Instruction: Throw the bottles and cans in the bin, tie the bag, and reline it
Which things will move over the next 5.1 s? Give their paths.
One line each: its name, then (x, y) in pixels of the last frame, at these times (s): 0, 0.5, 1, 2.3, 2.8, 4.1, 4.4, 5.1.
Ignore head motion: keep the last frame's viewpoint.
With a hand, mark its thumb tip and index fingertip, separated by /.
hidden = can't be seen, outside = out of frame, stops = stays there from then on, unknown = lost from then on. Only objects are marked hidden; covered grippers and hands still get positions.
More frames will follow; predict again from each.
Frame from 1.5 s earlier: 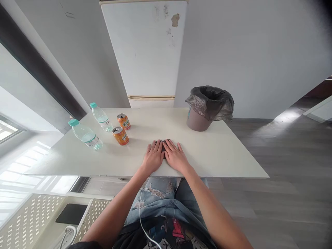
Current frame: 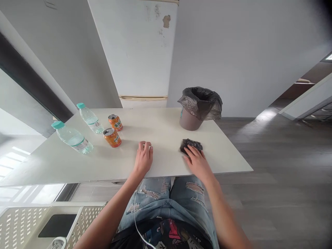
clear plastic bottle with teal cap: (73, 138) (73, 138) (73, 138) (71, 144) (60, 90) (154, 111) stops
clear plastic bottle with teal cap: (91, 120) (91, 120) (91, 120) (91, 120) (91, 120) (91, 120) (91, 120) (69, 98)
small mauve waste bin: (193, 114) (193, 114) (192, 115) (147, 127) stops
translucent black trash bag: (201, 102) (201, 102) (196, 101) (156, 113) stops
translucent black trash bag: (191, 146) (211, 147) (205, 155) stops
left hand: (151, 148)/(153, 147) (154, 153)/(154, 153) stops
right hand: (186, 156)/(184, 149) (209, 143)/(208, 139) (193, 106)/(193, 104) (48, 132)/(36, 124) (82, 83)/(64, 79) (145, 99)/(145, 95) (87, 106)/(87, 105) (73, 87)/(66, 78)

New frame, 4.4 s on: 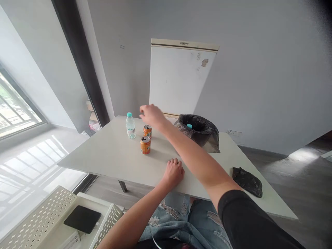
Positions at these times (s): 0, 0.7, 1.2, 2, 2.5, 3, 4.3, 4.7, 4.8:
clear plastic bottle with teal cap: (131, 127) (132, 107) (205, 108) (187, 123) (184, 123) stops
left hand: (182, 168)/(181, 167) (181, 167)/(180, 167) (180, 167)/(179, 167) (181, 168)/(180, 167) (182, 168)/(184, 163) (181, 168)/(180, 167) (184, 169)/(185, 162) stops
right hand: (141, 115)/(141, 114) (140, 101)/(136, 94) (220, 94)/(219, 90) (191, 125)/(188, 121) (146, 146)/(142, 138) unknown

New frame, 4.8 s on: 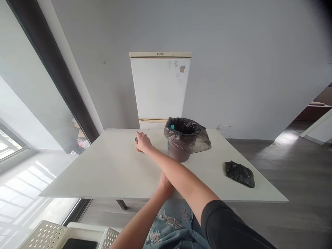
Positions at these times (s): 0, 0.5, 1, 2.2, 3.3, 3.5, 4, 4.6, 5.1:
orange soda can: (138, 145) (188, 122) (184, 129) (183, 135) (183, 135) (183, 135) hidden hidden hidden
translucent black trash bag: (186, 134) (186, 134) (186, 134) (193, 120) (193, 120) (193, 120) (189, 114) (185, 122) (189, 112)
left hand: (178, 174)/(178, 168) (176, 173)/(175, 173) (175, 172)/(175, 173) (163, 114)/(160, 119) (166, 127)/(166, 119) (163, 118)/(162, 117) (149, 110)/(148, 111) (157, 131)/(160, 127) (162, 111)/(163, 118)
right hand: (137, 143)/(135, 137) (188, 120)/(190, 111) (184, 131)/(184, 126) (213, 117)/(213, 116) (212, 120)/(212, 109) (208, 117)/(204, 117) (218, 110)/(218, 111) (203, 131)/(198, 124) (207, 103)/(205, 110)

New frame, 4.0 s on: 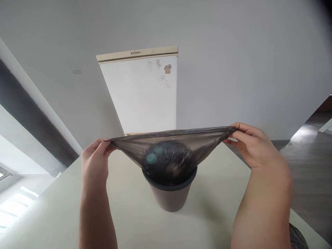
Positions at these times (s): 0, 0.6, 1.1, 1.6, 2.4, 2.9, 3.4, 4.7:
translucent black trash bag: (171, 153) (171, 155) (169, 154) (170, 160) (169, 170) (171, 171) (167, 174) (170, 171)
left hand: (110, 141)/(110, 143) (126, 174)/(139, 159) (129, 144)/(133, 153) (147, 149)/(156, 141) (161, 152)/(163, 150) (165, 155)/(170, 160) (163, 149)/(162, 163) (154, 144)/(156, 142)
right hand: (226, 133)/(226, 133) (204, 166)/(196, 149) (206, 127)/(202, 136) (187, 142)/(179, 132) (166, 162)/(171, 155) (178, 152)/(181, 152) (164, 157)/(167, 164) (172, 151)/(172, 153)

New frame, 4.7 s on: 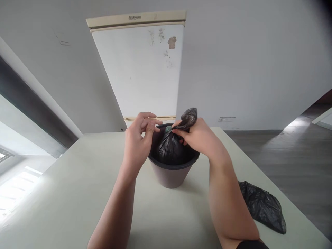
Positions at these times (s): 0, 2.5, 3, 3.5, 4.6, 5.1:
translucent black trash bag: (172, 146) hidden hidden (236, 184) (215, 179) (215, 179)
translucent black trash bag: (264, 205) (264, 205) (264, 205) (264, 205) hidden (166, 118)
left hand: (157, 120)/(158, 119) (158, 127)/(162, 129) (159, 131)/(167, 131) (164, 133)/(169, 134) (169, 134)/(173, 138) (155, 126)/(148, 137)

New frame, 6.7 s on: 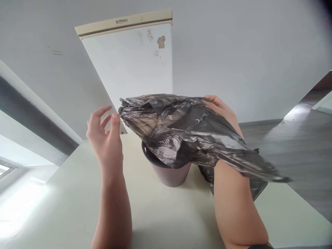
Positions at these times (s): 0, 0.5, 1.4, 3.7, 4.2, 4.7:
translucent black trash bag: (182, 131) (173, 131) (166, 128) hidden (143, 157) (154, 151)
left hand: (128, 117)/(125, 111) (131, 124)/(136, 120) (110, 124)/(100, 125) unknown
right hand: (199, 100)/(201, 103) (199, 100)/(200, 98) (200, 119)/(202, 98) unknown

